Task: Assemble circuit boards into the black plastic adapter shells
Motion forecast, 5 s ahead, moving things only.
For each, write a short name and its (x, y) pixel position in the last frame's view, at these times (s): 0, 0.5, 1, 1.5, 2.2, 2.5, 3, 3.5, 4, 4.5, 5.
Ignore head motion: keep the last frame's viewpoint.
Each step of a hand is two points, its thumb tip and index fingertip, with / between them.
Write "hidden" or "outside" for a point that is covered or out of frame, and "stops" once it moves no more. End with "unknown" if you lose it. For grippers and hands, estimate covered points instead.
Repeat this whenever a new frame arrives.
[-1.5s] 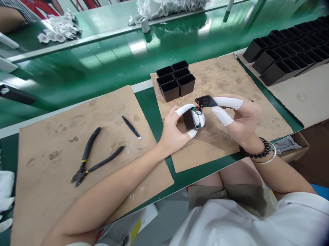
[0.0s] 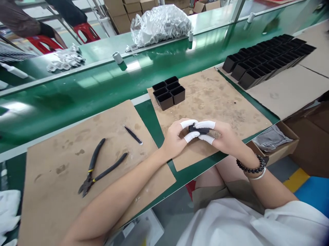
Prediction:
black adapter shell with board and plug cap: (196, 131) (196, 131) (197, 129) (209, 125) (194, 132) (192, 130) (192, 129) (227, 108) (213, 118) (193, 133) (199, 133)
left hand: (198, 132)/(198, 124) (197, 131)/(196, 124) (187, 122)/(186, 114) (181, 119)/(181, 112) (204, 142)/(195, 117) (203, 138)/(193, 117) (201, 135)/(192, 117) (195, 130)/(188, 110) (202, 137)/(195, 113) (205, 142)/(196, 120) (196, 140)/(198, 124)
right hand: (200, 134)/(192, 127) (198, 136)/(192, 128) (199, 134)/(196, 129) (206, 131)/(203, 125) (199, 124)/(190, 127) (196, 128)/(189, 128) (197, 128)/(194, 131) (222, 117)/(227, 112) (211, 121)/(213, 115) (197, 127)/(195, 130) (196, 139)/(205, 121)

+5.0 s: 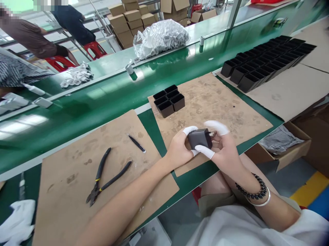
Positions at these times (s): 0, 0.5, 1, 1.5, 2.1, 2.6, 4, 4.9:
black adapter shell with board and plug cap: (199, 139) (197, 148) (199, 155) (196, 142) (198, 136) (199, 134) (146, 64) (146, 64)
black plastic adapter shell: (178, 103) (178, 103) (178, 103) (178, 103) (178, 103) (178, 103) (178, 103) (183, 121)
left hand: (198, 147)/(198, 131) (197, 154)/(202, 141) (195, 169)/(204, 152) (207, 164)/(198, 140) (203, 146)/(192, 127) (199, 149)/(191, 123) (196, 139)/(201, 135) (188, 131)/(179, 116)
right hand: (196, 146)/(204, 128) (206, 146)/(204, 143) (210, 144)/(208, 141) (208, 132)/(206, 120) (196, 142)/(194, 132) (202, 135)/(188, 138) (179, 93)/(177, 89) (188, 129)/(188, 131)

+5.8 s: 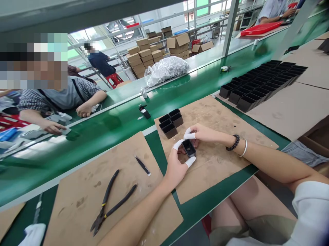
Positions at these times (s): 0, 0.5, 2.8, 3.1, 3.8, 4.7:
black plastic adapter shell: (189, 148) (189, 149) (191, 152) (190, 151) (192, 151) (194, 156)
circuit board with wired plug cap: (225, 69) (225, 69) (205, 105) (210, 136) (196, 144) (184, 169)
left hand: (193, 156)/(184, 140) (193, 157)/(184, 141) (193, 158)/(188, 143) (194, 158)/(188, 142) (196, 159)/(189, 142) (201, 166)/(195, 146)
right hand: (182, 141)/(187, 141) (191, 137)/(183, 131) (206, 94)/(208, 96) (194, 121)/(192, 122) (202, 140)/(203, 138) (200, 175)/(197, 148)

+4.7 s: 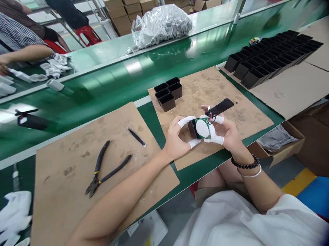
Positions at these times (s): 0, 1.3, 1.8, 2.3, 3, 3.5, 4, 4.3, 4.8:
black plastic adapter shell: (194, 128) (194, 130) (194, 131) (195, 131) (199, 135) (200, 134) (213, 127) (212, 123) (213, 130)
circuit board with wired plug cap: (204, 128) (202, 130) (201, 131) (201, 131) (205, 136) (202, 130) (215, 120) (212, 119) (214, 126)
left hand: (201, 138)/(197, 118) (202, 137)/(198, 119) (201, 138)/(199, 120) (202, 138)/(198, 120) (204, 147)/(202, 126) (203, 145)/(201, 129) (200, 142)/(194, 120) (195, 136)/(185, 115) (194, 136)/(185, 115)
right hand: (203, 144)/(201, 119) (200, 146)/(202, 122) (200, 146)/(200, 125) (200, 146)/(200, 123) (215, 123)/(215, 103) (210, 141)/(195, 134) (212, 135)/(208, 126) (214, 134)/(209, 127) (213, 136)/(203, 129)

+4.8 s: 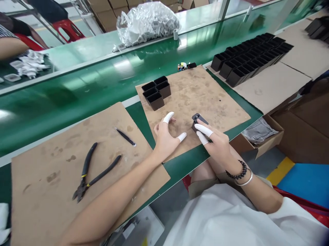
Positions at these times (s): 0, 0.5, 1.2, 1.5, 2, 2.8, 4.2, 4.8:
black plastic adapter shell: (199, 126) (190, 132) (191, 134) (188, 133) (194, 125) (187, 131) (190, 132) (199, 117)
circuit board with wired plug cap: (200, 122) (198, 129) (198, 129) (195, 128) hidden hidden hidden hidden
left hand: (183, 133)/(174, 113) (195, 143)/(191, 121) (195, 141)/(191, 125) (192, 140)/(189, 124) (179, 131)/(173, 112) (196, 141)/(187, 124) (192, 134)/(194, 127) (179, 124)/(175, 113)
right hand: (200, 131)/(191, 125) (194, 137)/(198, 120) (195, 129)/(194, 118) (193, 132)/(193, 129) (196, 129)/(192, 124) (192, 125)/(191, 126) (193, 138)/(188, 136) (196, 123)/(196, 117)

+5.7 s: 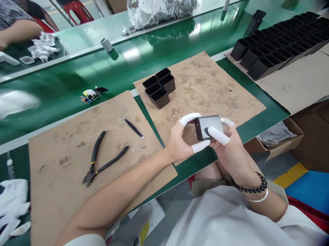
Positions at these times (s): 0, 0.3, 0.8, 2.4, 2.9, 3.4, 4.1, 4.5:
black plastic adapter shell: (208, 128) (223, 130) (227, 135) hidden (116, 60) stops
black plastic adapter shell: (160, 98) (160, 98) (160, 98) (160, 98) (161, 97) (183, 120) (194, 125) (194, 128)
circuit board with wired plug cap: (90, 96) (90, 96) (90, 96) outside (224, 95) (222, 95) (219, 117) (210, 130)
left hand: (208, 140)/(200, 117) (211, 149)/(207, 125) (197, 141)/(207, 128) (199, 116)/(203, 119) (170, 104)/(165, 98) (192, 121)/(186, 116) (203, 138)/(200, 115) (209, 139)/(205, 112)
right hand: (208, 127)/(215, 119) (218, 118)/(218, 127) (227, 135)/(223, 125) (47, 74)/(51, 77) (235, 79)/(225, 80) (218, 99)/(221, 98) (218, 130)/(215, 107) (206, 146)/(211, 120)

